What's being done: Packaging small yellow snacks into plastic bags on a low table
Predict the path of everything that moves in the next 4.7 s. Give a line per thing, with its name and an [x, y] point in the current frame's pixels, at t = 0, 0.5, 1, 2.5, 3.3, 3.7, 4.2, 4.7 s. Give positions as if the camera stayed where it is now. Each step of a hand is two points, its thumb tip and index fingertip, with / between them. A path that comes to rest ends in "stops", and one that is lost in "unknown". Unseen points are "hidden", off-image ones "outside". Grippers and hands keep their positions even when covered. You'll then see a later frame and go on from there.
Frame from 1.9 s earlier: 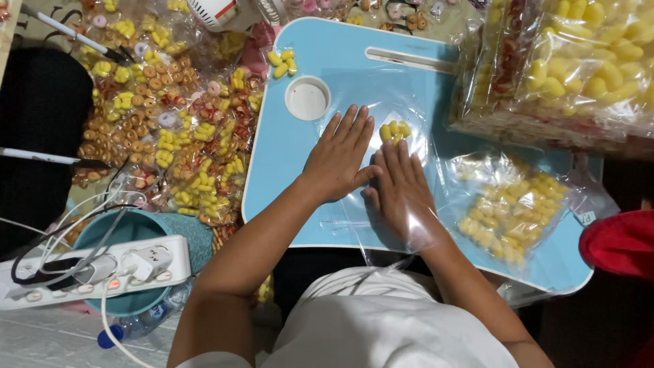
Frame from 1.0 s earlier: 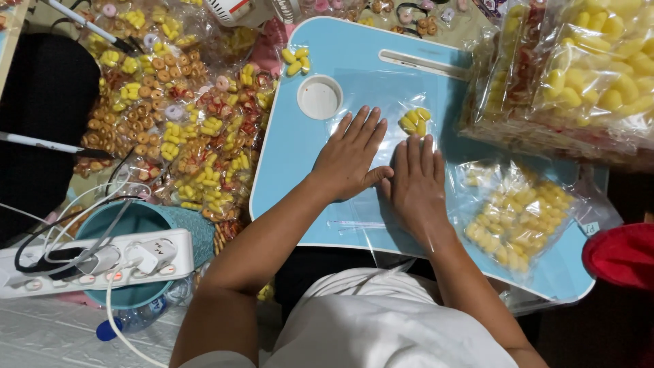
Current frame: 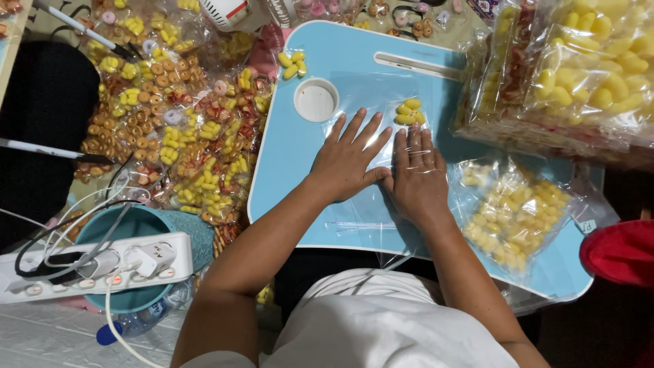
clear plastic bag: [382, 164] [382, 165] [383, 162] [385, 164] [380, 150] [382, 149] [382, 150] [380, 157]
small yellow snack packet: [410, 111] [391, 101] stops
small yellow snack packet: [292, 65] [292, 65] [292, 65] hidden [450, 233] [412, 212] [425, 198] [389, 156]
left hand: [393, 172]/[390, 129] [392, 172]/[390, 132] [390, 172]/[387, 133] [379, 173]/[400, 139] [399, 191]/[391, 192] [407, 200]/[399, 196] [406, 196]/[399, 192] [408, 235]/[415, 214]
right hand: [382, 171]/[401, 133] [380, 177]/[398, 138] [379, 232]/[386, 191] [314, 147]/[285, 139] [459, 241]/[471, 226] [426, 213]/[414, 194] [435, 206]/[426, 187] [410, 174]/[418, 143]

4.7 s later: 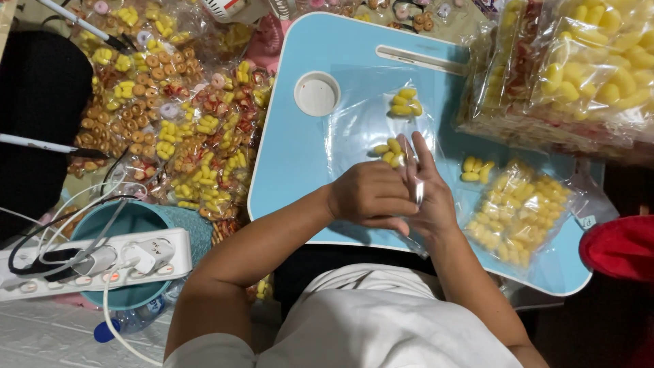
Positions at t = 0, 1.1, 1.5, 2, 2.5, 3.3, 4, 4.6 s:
small yellow snack packet: [389, 152] [379, 129] [378, 124] [375, 114] [378, 117] [377, 117] [372, 112] [377, 115]
left hand: [411, 233]/[417, 212] [386, 144]/[367, 96] [385, 146]/[371, 99] [387, 149]/[370, 99] [386, 148]/[378, 104] [388, 154]/[378, 106] [381, 148]/[369, 103] [382, 148]/[371, 103]
right hand: [410, 171]/[419, 139] [371, 183]/[377, 142] [364, 182]/[373, 142] [365, 165]/[371, 125] [361, 180]/[371, 141] [359, 182]/[368, 143] [353, 172]/[366, 133] [356, 192]/[368, 148]

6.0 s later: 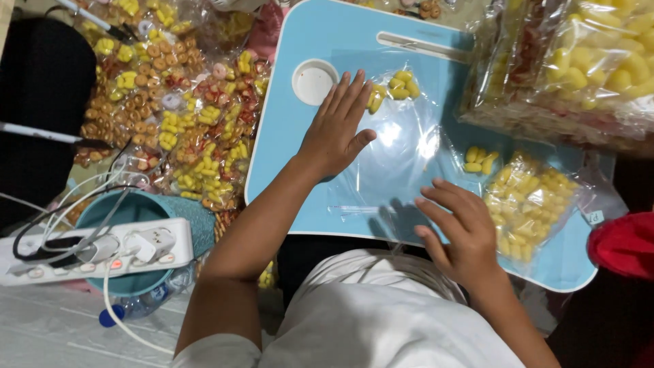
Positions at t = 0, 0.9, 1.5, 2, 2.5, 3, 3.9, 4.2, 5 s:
small yellow snack packet: hidden hidden hidden [238, 94] [346, 100] stops
small yellow snack packet: hidden hidden hidden hidden [358, 129] [365, 160] stops
small yellow snack packet: hidden hidden hidden hidden hidden hidden [381, 96] [419, 129] [419, 129]
small yellow snack packet: hidden hidden hidden hidden hidden hidden [335, 125] [375, 128] [375, 128]
left hand: [377, 136]/[371, 83] [210, 139]/[195, 125] [227, 118]/[208, 106] [243, 106]/[213, 76] [250, 159]/[245, 145] [241, 154]/[238, 155] [322, 148]/[267, 89] [272, 125]/[255, 89] [257, 126]/[235, 108]
right hand: [420, 226]/[418, 203] [355, 235]/[355, 191] stops

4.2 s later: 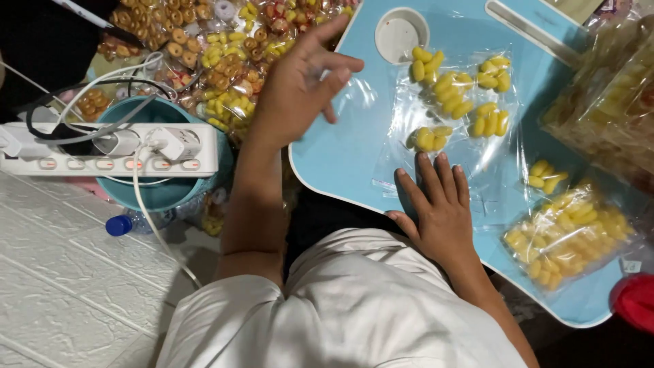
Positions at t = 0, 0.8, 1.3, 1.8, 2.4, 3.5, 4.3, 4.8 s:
small yellow snack packet: hidden hidden hidden [397, 143] [379, 153] stops
small yellow snack packet: hidden hidden hidden [465, 84] [472, 149] stops
small yellow snack packet: hidden hidden hidden hidden hidden hidden [522, 60] [525, 95]
left hand: [347, 67]/[340, 17] [300, 66]/[282, 39] [273, 44]/[278, 45] [301, 28]/[325, 8] [285, 86]/[272, 57] [263, 95]/[242, 81] [445, 162]/[475, 108] [220, 13]/outside

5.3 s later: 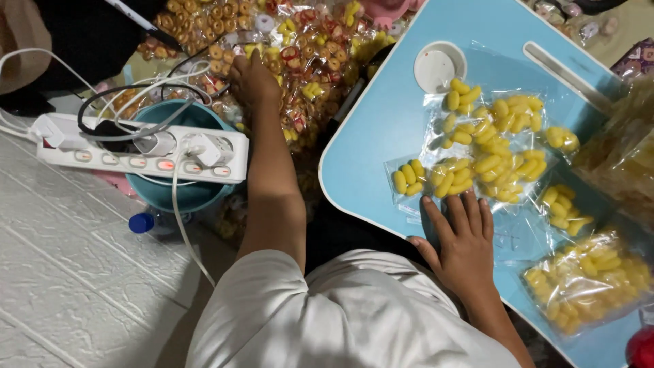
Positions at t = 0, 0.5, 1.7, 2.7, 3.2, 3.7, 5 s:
left hand: [260, 72]/[257, 51] [299, 72]/[265, 49] [272, 68]/[268, 56] [484, 161]/[495, 116] [472, 152]/[471, 107] [472, 151]/[472, 106] unknown

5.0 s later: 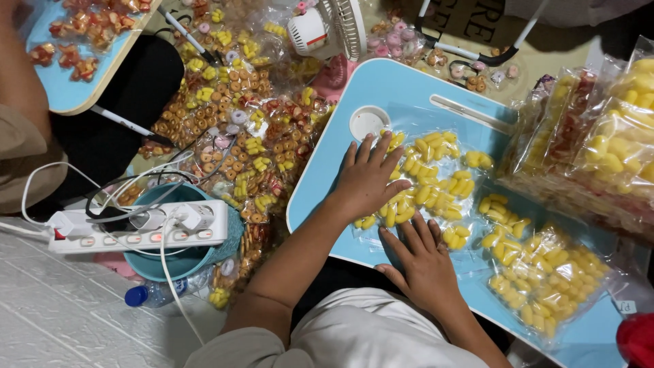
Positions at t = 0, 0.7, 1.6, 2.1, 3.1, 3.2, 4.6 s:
small yellow snack packet: [455, 236] [455, 236] [455, 236] [455, 236] [455, 236] [455, 236] [422, 220]
right hand: [379, 266]/[383, 231] [440, 300]/[428, 280] [606, 294]/[601, 288] [627, 301]/[622, 298] [630, 304]/[620, 297] [626, 303]/[618, 297] [419, 227]/[419, 218]

